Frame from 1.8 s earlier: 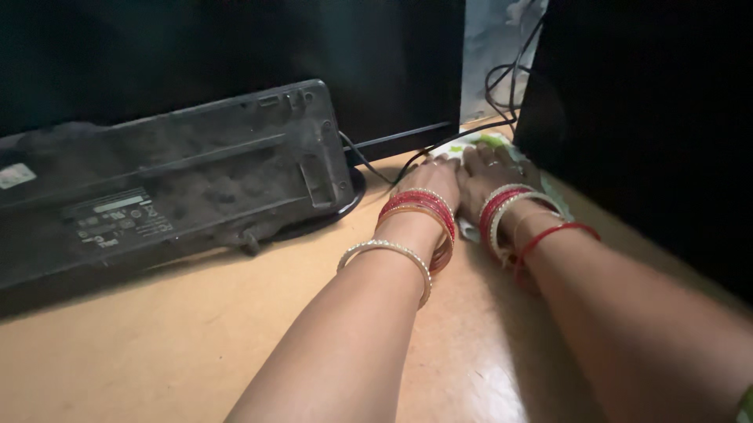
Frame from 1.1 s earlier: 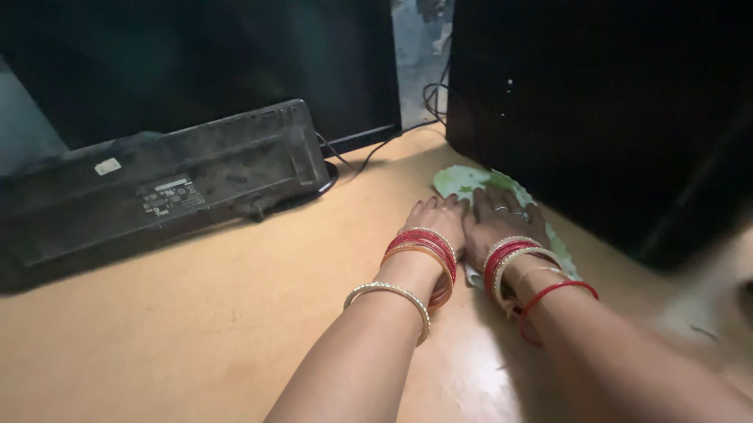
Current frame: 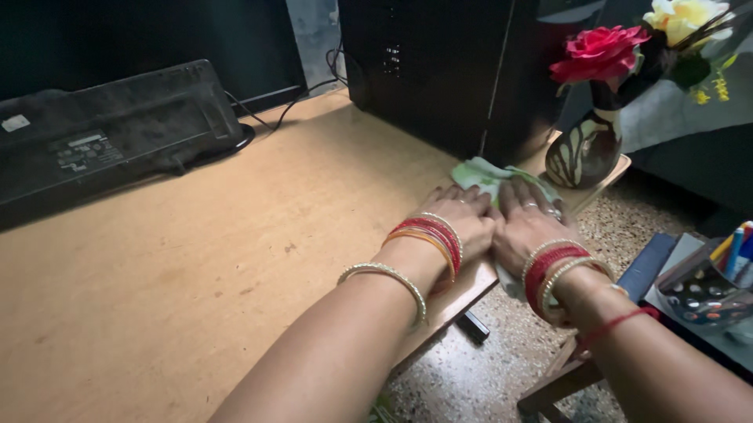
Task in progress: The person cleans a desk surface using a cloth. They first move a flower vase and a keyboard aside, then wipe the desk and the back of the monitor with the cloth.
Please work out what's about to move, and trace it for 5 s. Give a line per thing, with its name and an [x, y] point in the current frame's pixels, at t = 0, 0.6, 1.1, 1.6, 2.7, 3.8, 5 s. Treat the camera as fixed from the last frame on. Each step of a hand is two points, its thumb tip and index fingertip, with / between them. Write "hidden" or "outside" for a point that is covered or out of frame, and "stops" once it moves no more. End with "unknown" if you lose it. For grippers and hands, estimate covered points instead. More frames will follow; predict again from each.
white and green cloth: [508, 206] [506, 229] [420, 232] [341, 189] [327, 123] [331, 111] [291, 149]
left hand: [488, 223]/[484, 198] [489, 243]/[486, 222] [386, 250]/[376, 256] [312, 205]/[305, 210] [283, 142]/[273, 123] [282, 136]/[260, 118] [259, 165]/[244, 137]
right hand: [492, 213]/[506, 176] [494, 259]/[514, 205] [402, 272]/[392, 227] [327, 213]/[325, 177] [303, 131]/[308, 123] [286, 129]/[293, 125] [269, 181]/[262, 147]

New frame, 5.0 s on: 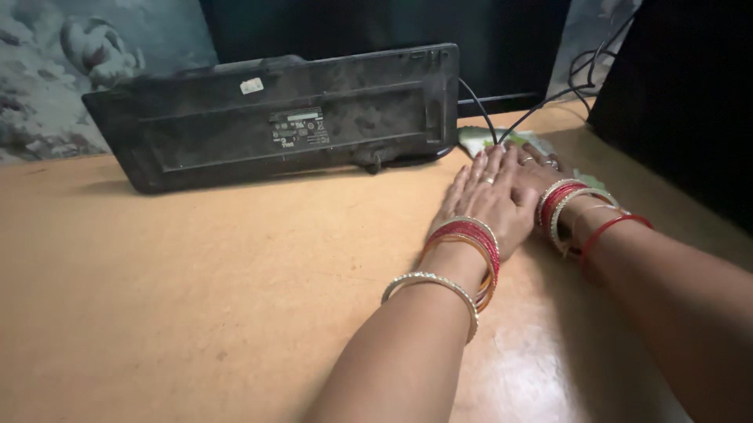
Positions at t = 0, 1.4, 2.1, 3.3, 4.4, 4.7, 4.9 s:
white and green cloth: [527, 162] [537, 143] [565, 127] [582, 194] [481, 203] [497, 197] [542, 195]
left hand: [528, 186]/[506, 141] [521, 144]/[518, 106] [522, 140]/[521, 105] [489, 211]/[471, 171] [458, 192]/[438, 163] [470, 209]/[446, 174] [474, 208]/[447, 175]
right hand: [487, 196]/[486, 152] [495, 168]/[492, 143] [500, 145]/[506, 114] [541, 202]/[546, 168] [443, 249]/[429, 200] [454, 224]/[452, 179] [501, 201]/[494, 174]

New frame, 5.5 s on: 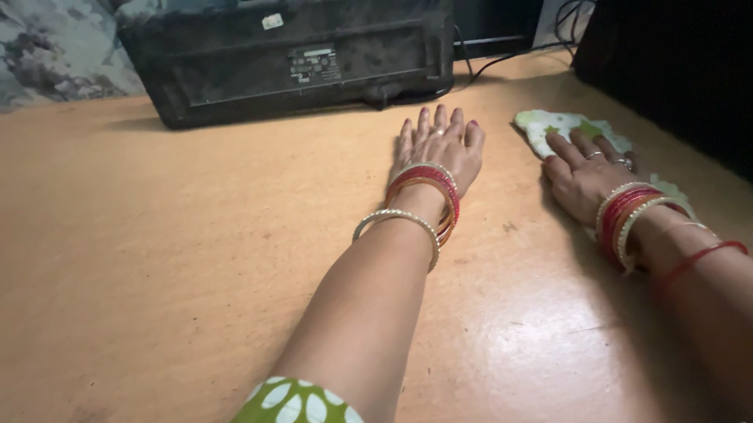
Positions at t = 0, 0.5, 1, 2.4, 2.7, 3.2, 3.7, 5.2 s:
white and green cloth: [585, 153] [530, 149] [535, 111] [572, 72] [600, 86] [580, 110] [514, 126] [517, 132]
left hand: [474, 127]/[455, 106] [479, 135]/[465, 107] [479, 113]/[482, 79] [505, 92]/[520, 47] [510, 95]/[507, 60] [472, 119]/[456, 82] [452, 115]/[433, 83] [461, 116]/[432, 95]
right hand: [548, 163]/[550, 132] [493, 162]/[484, 132] [494, 110]/[495, 87] [517, 79]/[535, 65] [573, 137]/[564, 119] [537, 110]/[557, 92] [465, 134]/[476, 109] [461, 127]/[487, 109]

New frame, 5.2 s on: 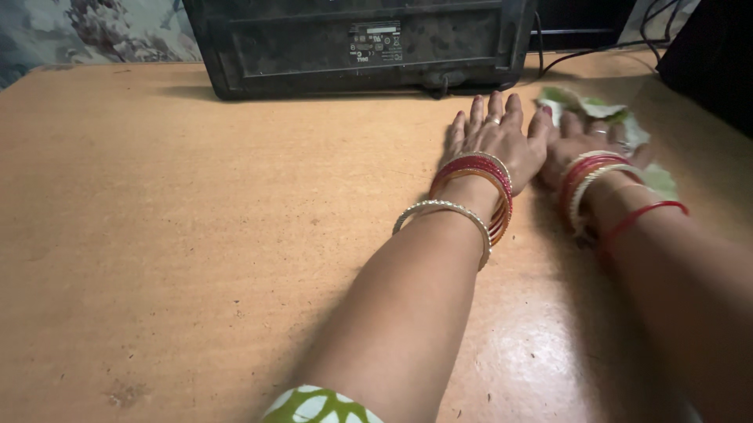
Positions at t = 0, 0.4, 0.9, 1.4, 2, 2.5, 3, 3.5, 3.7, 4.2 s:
white and green cloth: [600, 135] [521, 136] [585, 129] [608, 125] [579, 98] [616, 86] [613, 97] [621, 93] [623, 98] [646, 137]
left hand: [545, 113]/[508, 87] [541, 95]/[502, 78] [534, 107]/[503, 84] [549, 115]/[502, 82] [584, 100]/[548, 59] [586, 69]/[588, 34] [547, 96]/[602, 28] [531, 112]/[592, 43] [540, 99]/[581, 51] [572, 142]/[565, 99]
right hand: [536, 125]/[564, 106] [484, 182]/[482, 134] [548, 150]/[550, 129] [562, 132]/[577, 111] [520, 110]/[524, 80] [554, 78]/[568, 76] [572, 61]/[582, 76] [556, 97]/[576, 55] [576, 87]/[582, 66] [595, 131]/[597, 104]

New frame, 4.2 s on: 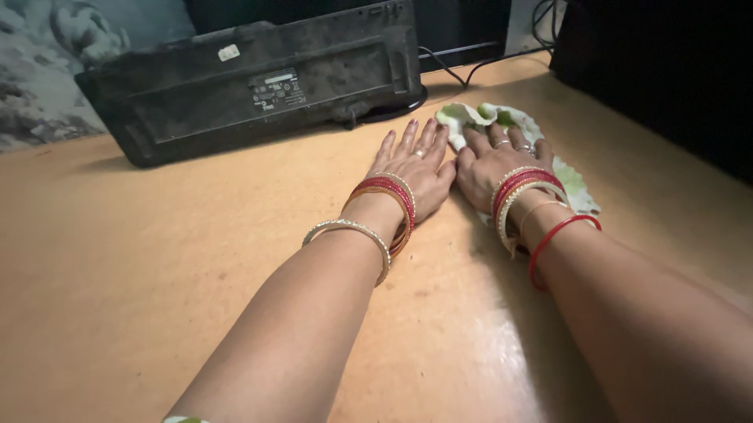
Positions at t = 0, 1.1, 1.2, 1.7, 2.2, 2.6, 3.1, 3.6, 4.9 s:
white and green cloth: [512, 150] [554, 152] [556, 146] [568, 124] [554, 103] [540, 95] [526, 87] [564, 87] [687, 164]
left hand: [449, 164]/[442, 125] [481, 155]/[475, 109] [483, 146]/[480, 101] [494, 125]/[510, 77] [486, 117]/[510, 63] [482, 115]/[509, 55] [486, 107]/[504, 53] [492, 96]/[509, 61] [600, 183]/[575, 139]
right hand: [468, 151]/[472, 126] [511, 154]/[518, 124] [512, 148]/[520, 119] [521, 122]/[530, 96] [500, 108]/[511, 71] [488, 111]/[494, 72] [479, 88]/[485, 71] [514, 98]/[522, 89] [637, 161]/[656, 127]

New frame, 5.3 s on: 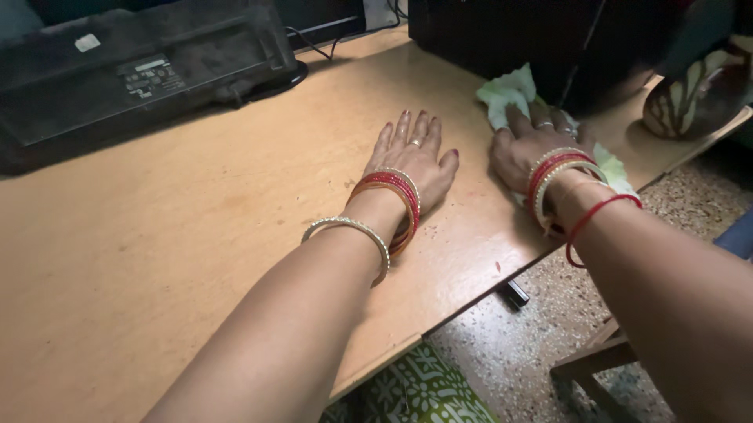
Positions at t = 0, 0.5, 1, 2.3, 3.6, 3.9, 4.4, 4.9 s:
white and green cloth: [544, 129] [553, 147] [482, 164] [316, 107] [297, 111] [267, 134] [221, 155] [202, 145]
left hand: [454, 153]/[433, 116] [455, 159]/[435, 122] [419, 153]/[402, 117] [267, 108]/[254, 90] [247, 106]/[236, 86] [224, 135]/[211, 108] [178, 146]/[169, 124] [163, 146]/[153, 129]
right hand: [501, 135]/[515, 100] [508, 157]/[523, 119] [428, 166]/[444, 131] [279, 119]/[286, 94] [258, 124]/[260, 98] [235, 163]/[233, 125] [191, 193]/[179, 157] [183, 189]/[168, 143]

